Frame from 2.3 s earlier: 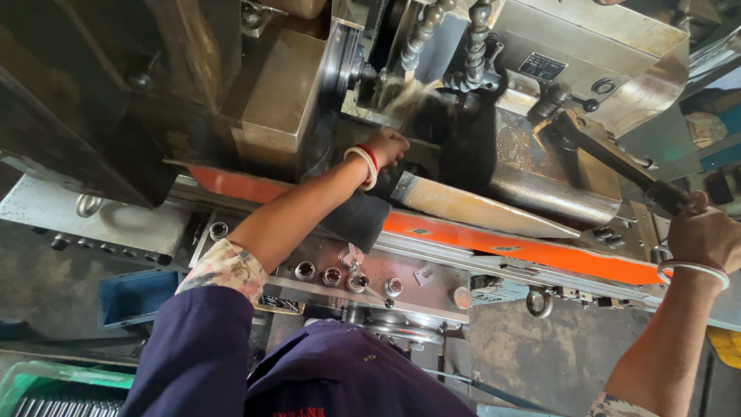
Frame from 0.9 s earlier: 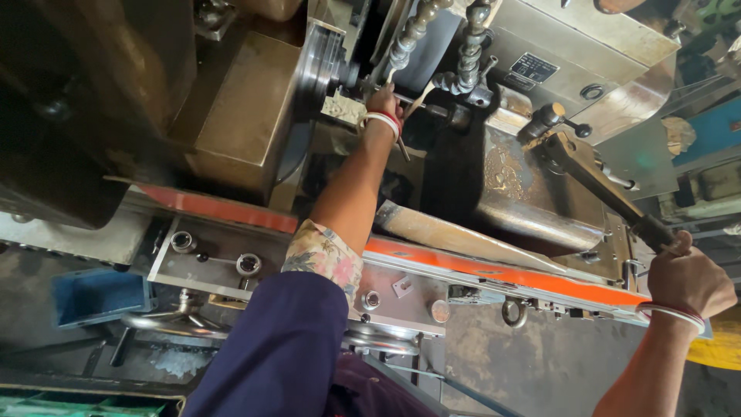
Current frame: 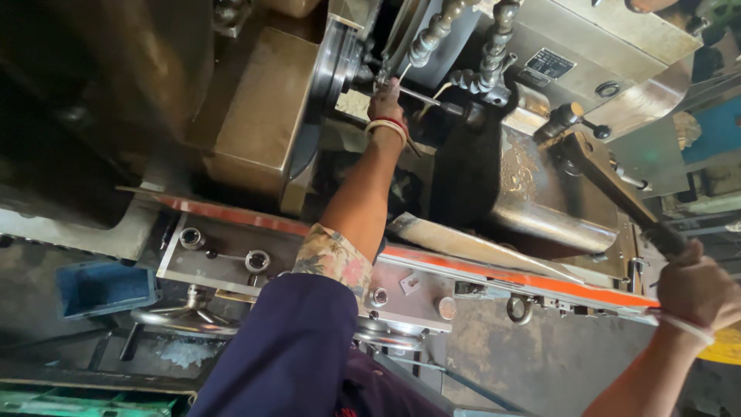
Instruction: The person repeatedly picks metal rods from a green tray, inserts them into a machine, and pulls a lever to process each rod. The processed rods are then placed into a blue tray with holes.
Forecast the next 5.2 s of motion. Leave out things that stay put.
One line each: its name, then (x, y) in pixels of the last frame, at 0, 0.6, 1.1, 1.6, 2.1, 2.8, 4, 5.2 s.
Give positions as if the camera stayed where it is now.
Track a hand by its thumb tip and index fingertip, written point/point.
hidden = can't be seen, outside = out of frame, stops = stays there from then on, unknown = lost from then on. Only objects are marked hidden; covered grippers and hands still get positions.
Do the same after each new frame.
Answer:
steel rod: (423, 98) (409, 137) (404, 105) (404, 104) (404, 106) (402, 103) hidden outside
steel rod: (409, 141) (410, 118) (411, 97) (412, 94) (414, 97) (412, 94) hidden hidden
small metal drive clamp: (381, 81) (372, 116) (367, 104) (368, 108) (367, 111) (363, 110) outside outside
left hand: (391, 69)/(397, 87) (392, 89)/(397, 94) (386, 77)/(383, 75) (380, 75)/(393, 74) (379, 75)/(391, 71) (378, 76)/(380, 68) (25, 325)/outside outside
right hand: (696, 255)/(688, 277) (711, 238)/(691, 253) (712, 239)/(696, 253) (710, 240)/(700, 267) (705, 240)/(695, 271) (673, 255)/(706, 255) (194, 295)/(199, 276) outside

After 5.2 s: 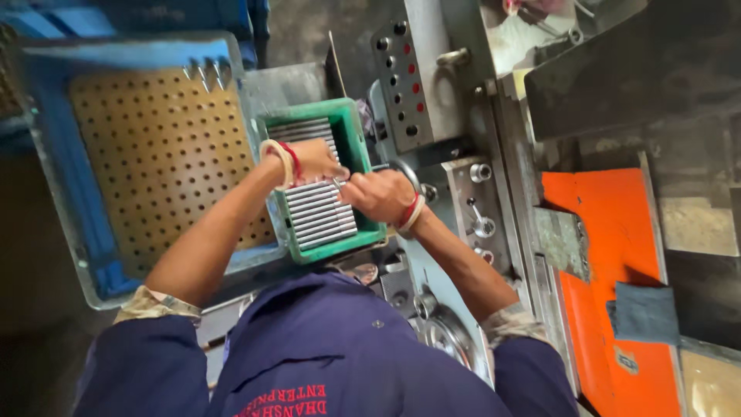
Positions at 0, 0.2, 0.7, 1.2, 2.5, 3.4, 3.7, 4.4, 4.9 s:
steel rod: (340, 182) (343, 157) (314, 157) (305, 169) hidden hidden hidden hidden hidden
steel rod: hidden hidden hidden hidden (326, 194) hidden hidden (263, 166) (410, 156)
small metal drive clamp: (325, 122) (306, 121) (149, 141) (187, 140) (304, 177) (349, 228) (349, 232) (257, 149) hidden
hex key: hidden (345, 144) (306, 150) (297, 163) (346, 206) (366, 262) (363, 260) hidden hidden
left hand: (347, 168)/(329, 176) (315, 111)/(316, 133) (135, 129)/(148, 150) (191, 127)/(194, 142) (306, 156)/(312, 167) (370, 223)/(361, 238) (377, 232)/(366, 248) (255, 125)/(259, 136) (444, 107)/(445, 114)
right hand: (345, 188)/(365, 191) (331, 167)/(341, 164) (316, 164)/(316, 159) (301, 171)/(303, 167) (340, 219)/(351, 222) (377, 277)/(378, 269) (371, 273)/(375, 299) (443, 316)/(439, 309) outside

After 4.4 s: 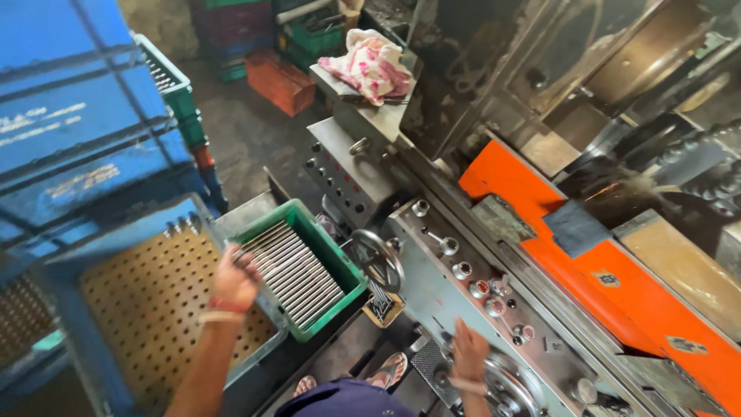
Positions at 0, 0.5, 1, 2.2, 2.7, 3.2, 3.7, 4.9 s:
steel rod: (250, 270) (347, 200) (600, 146) hidden hidden (627, 233) (622, 228) (616, 228)
left hand: (233, 242)/(239, 248) (352, 159)/(355, 163) (631, 98)/(633, 103) (611, 240)/(611, 239) (611, 240)/(612, 239) (665, 193)/(661, 199) (645, 179)/(644, 188) (629, 171)/(629, 187)
right hand: (454, 326)/(449, 325) (614, 416)/outside outside outside outside outside outside outside

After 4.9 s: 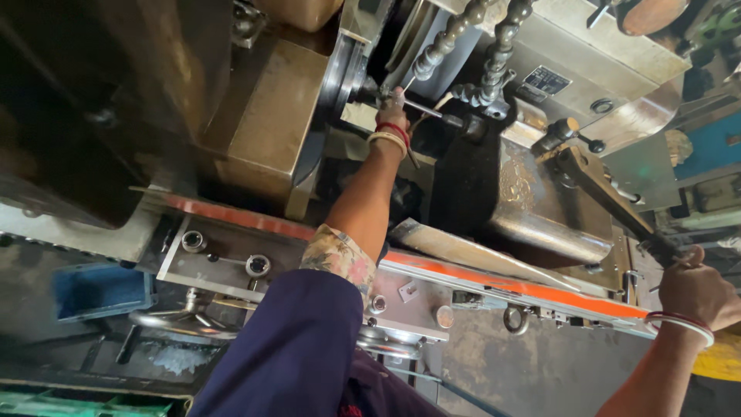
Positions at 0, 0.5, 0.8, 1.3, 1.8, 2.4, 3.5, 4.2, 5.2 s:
long metal lever with black grip: (622, 210) (626, 209) (627, 203) (628, 204) (626, 209) (605, 184) stops
steel rod: (424, 109) (416, 134) (414, 140) (409, 114) (412, 112) hidden outside outside outside
steel rod: (410, 152) (425, 147) (422, 155) (419, 109) (421, 108) hidden hidden hidden hidden
small metal drive clamp: (386, 95) (377, 118) (378, 124) (373, 111) (374, 112) (384, 111) outside outside outside
left hand: (396, 76)/(406, 94) (393, 99)/(401, 97) (393, 103)/(402, 99) (393, 87)/(390, 85) (389, 84)/(389, 81) (411, 121)/(404, 118) outside outside outside
right hand: (698, 257)/(690, 286) (695, 254)/(682, 277) (700, 243)/(686, 264) (709, 244)/(695, 273) (688, 260)/(688, 279) (297, 304)/(292, 281) outside outside outside

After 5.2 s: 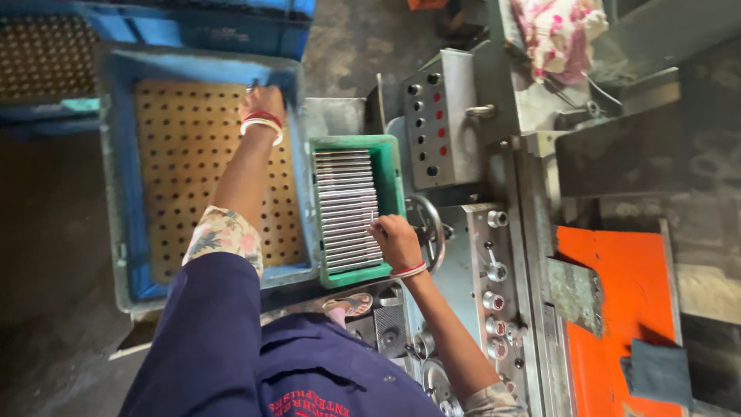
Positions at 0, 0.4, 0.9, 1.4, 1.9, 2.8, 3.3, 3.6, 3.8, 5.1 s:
steel rod: (255, 90) (304, 125) (351, 211) (385, 209) (358, 206) (315, 200) (437, 212) (676, 279) outside hidden
small metal drive clamp: (269, 109) (277, 96) (322, 188) (387, 208) (379, 237) (314, 183) hidden hidden hidden hidden
hex key: (374, 218) (390, 187) (380, 224) (390, 247) (402, 272) hidden hidden hidden hidden hidden
left hand: (277, 94)/(276, 88) (294, 103)/(282, 101) (327, 164)/(329, 181) (407, 211)/(399, 207) (402, 238)/(393, 248) (317, 161)/(316, 173) (478, 174)/(476, 178) outside outside (666, 378)/(659, 374)
right hand: (369, 230)/(374, 226) (380, 203)/(385, 194) (379, 232)/(385, 234) (405, 269)/(408, 274) (409, 286)/(414, 281) (453, 322)/(447, 334) outside outside outside outside

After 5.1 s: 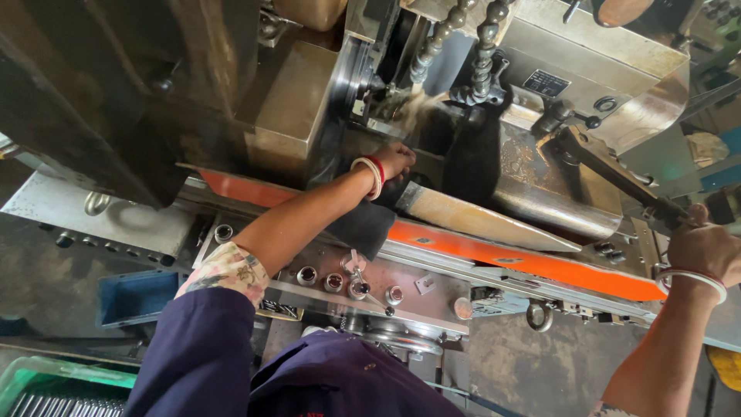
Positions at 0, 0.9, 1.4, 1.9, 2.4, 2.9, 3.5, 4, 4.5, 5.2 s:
steel rod: hidden hidden (425, 101) (433, 106) (436, 106) (434, 105) (432, 105) (420, 130) (417, 129) (415, 106)
steel rod: hidden hidden (418, 159) (425, 145) (425, 146) (422, 143) (422, 145) (428, 144) (418, 123) (432, 104)
small metal drive clamp: hidden hidden hidden (396, 94) (396, 94) (399, 91) (395, 90) (387, 123) (386, 116) (382, 111)
left hand: (416, 157)/(415, 158) (427, 133)/(424, 135) (428, 97)/(426, 107) (419, 87)/(424, 95) (421, 85)/(421, 98) (414, 81)/(426, 89) (400, 87)/(413, 94) (400, 106)/(410, 104) (402, 95)/(404, 100) (397, 86)/(394, 85)
right hand: (701, 213)/(698, 242) (703, 212)/(697, 240) (704, 218)/(702, 248) (710, 224)/(707, 254) (710, 220)/(708, 250) (710, 218)/(711, 248) (704, 228)/(698, 256) (717, 214)/(704, 238) (720, 211)/(703, 235) (687, 225)/(714, 244)

